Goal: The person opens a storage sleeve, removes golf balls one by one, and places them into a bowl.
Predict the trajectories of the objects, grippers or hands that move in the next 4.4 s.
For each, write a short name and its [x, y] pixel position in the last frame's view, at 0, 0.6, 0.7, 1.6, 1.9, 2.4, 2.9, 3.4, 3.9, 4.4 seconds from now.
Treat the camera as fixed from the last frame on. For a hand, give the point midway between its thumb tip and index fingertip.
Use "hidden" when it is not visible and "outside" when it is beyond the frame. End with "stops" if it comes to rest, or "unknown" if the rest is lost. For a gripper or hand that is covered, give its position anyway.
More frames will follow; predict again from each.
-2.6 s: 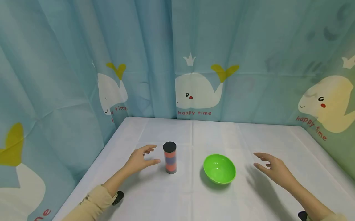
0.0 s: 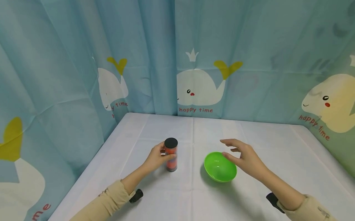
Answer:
clear plastic tube: [171, 157] [174, 155] [176, 155] [184, 157] [185, 157] [184, 159] [184, 159] [184, 157] [185, 156] [184, 159]
black tube cap: [171, 143] [180, 141] [184, 143] [198, 151] [199, 151] [200, 155] [200, 155] [201, 152] [201, 149] [202, 155]
orange golf ball: [171, 151] [176, 149] [180, 149] [191, 154] [192, 156] [192, 158] [192, 158] [192, 155] [193, 153] [193, 158]
blue golf ball: [171, 158] [171, 154] [173, 154] [183, 157] [184, 158] [183, 160] [183, 160] [182, 157] [183, 157] [182, 160]
left hand: [175, 151] [182, 149] [185, 151] [197, 157] [197, 158] [197, 160] [196, 160] [197, 156] [198, 155] [197, 161]
right hand: [222, 149] [212, 150] [210, 150] [197, 152] [197, 153] [197, 155] [196, 157] [197, 154] [198, 152] [200, 156]

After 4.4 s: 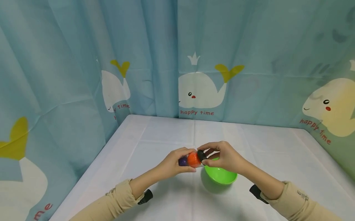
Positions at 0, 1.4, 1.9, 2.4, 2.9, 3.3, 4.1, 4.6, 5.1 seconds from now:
clear plastic tube: [185, 160] [178, 155] stops
black tube cap: [202, 157] [205, 160] [201, 169] [195, 181] [192, 188] [192, 189] [196, 194] stops
orange golf ball: [194, 160] [186, 153] stops
blue golf ball: [183, 161] [175, 155] stops
left hand: [198, 162] [189, 154] stops
right hand: [201, 157] [205, 160] [201, 170] [195, 182] [191, 190] [191, 192] [194, 198] [194, 198] [192, 190]

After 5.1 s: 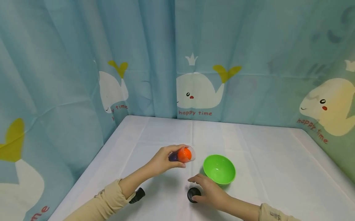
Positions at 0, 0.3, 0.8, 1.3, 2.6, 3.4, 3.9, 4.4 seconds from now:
clear plastic tube: [176, 156] [177, 156] [177, 156] [176, 158] [175, 148] [176, 143] [174, 140] [174, 143]
orange golf ball: [185, 155] [185, 155] [186, 156] [185, 158] [189, 154] [189, 153] [189, 154] [201, 158]
blue golf ball: [173, 157] [174, 156] [174, 157] [174, 158] hidden hidden hidden [189, 153]
orange golf ball: hidden hidden hidden hidden [162, 142] [166, 134] [167, 133] hidden
right hand: [190, 191] [189, 182] [192, 175] [193, 168] [198, 154] [195, 152] stops

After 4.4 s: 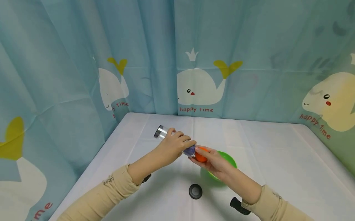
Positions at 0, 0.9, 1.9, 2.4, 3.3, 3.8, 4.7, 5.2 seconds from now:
clear plastic tube: [175, 141] [175, 146] [176, 150] [175, 150] [173, 151] [172, 150] [171, 151] [169, 154]
orange golf ball: [202, 155] [206, 153] [206, 156] [208, 156] [210, 157] [211, 157] [214, 161] [214, 164]
blue golf ball: [190, 150] [190, 149] [178, 152] [176, 151] [173, 152] [172, 151] [171, 153] [170, 154]
left hand: [189, 148] [191, 151] [191, 153] [189, 152] [185, 152] [184, 152] [182, 153] [181, 155]
right hand: [194, 148] [197, 148] [199, 149] [201, 152] [204, 156] [206, 158] [210, 164] [211, 167]

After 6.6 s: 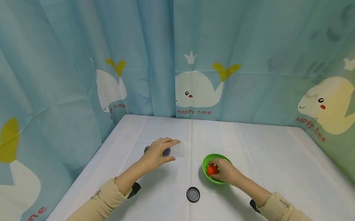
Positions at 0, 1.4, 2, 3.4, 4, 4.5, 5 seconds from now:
clear plastic tube: [165, 151] [168, 151] [168, 152] [175, 152] [176, 150] [176, 147] [177, 142]
blue golf ball: [166, 152] [168, 152] [169, 152] [177, 154] [178, 154] hidden hidden
orange golf ball: hidden hidden hidden hidden [161, 145] [163, 141] [165, 135]
left hand: [178, 151] [179, 151] [179, 152] [189, 157] [190, 155] [190, 153] [189, 149]
right hand: [210, 172] [213, 159] [213, 154] [202, 153] [198, 155] [198, 152] [197, 150]

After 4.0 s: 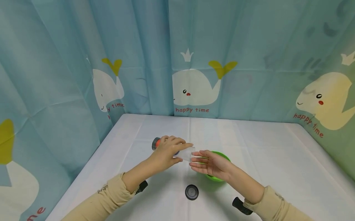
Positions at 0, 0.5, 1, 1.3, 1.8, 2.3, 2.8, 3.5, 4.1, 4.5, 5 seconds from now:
clear plastic tube: [174, 149] [173, 145] [174, 141] [173, 138] [171, 133] [170, 135] [168, 140] [170, 143] [171, 144] [172, 145] [169, 145]
blue golf ball: [176, 152] hidden hidden hidden [183, 144] [187, 146] [190, 146] [194, 147] [197, 150] [201, 152] [210, 158]
orange golf ball: [159, 144] [161, 139] [162, 133] [162, 130] [169, 130] [174, 132] [178, 143] hidden hidden hidden hidden
left hand: [187, 153] [187, 151] [186, 147] [185, 143] [182, 143] [182, 141] [182, 144] [183, 145] [184, 145] [183, 145] [179, 145]
right hand: [196, 153] [195, 150] [195, 148] [193, 146] [190, 144] [191, 145] [193, 145] [196, 146] [199, 147] [201, 149] [210, 154]

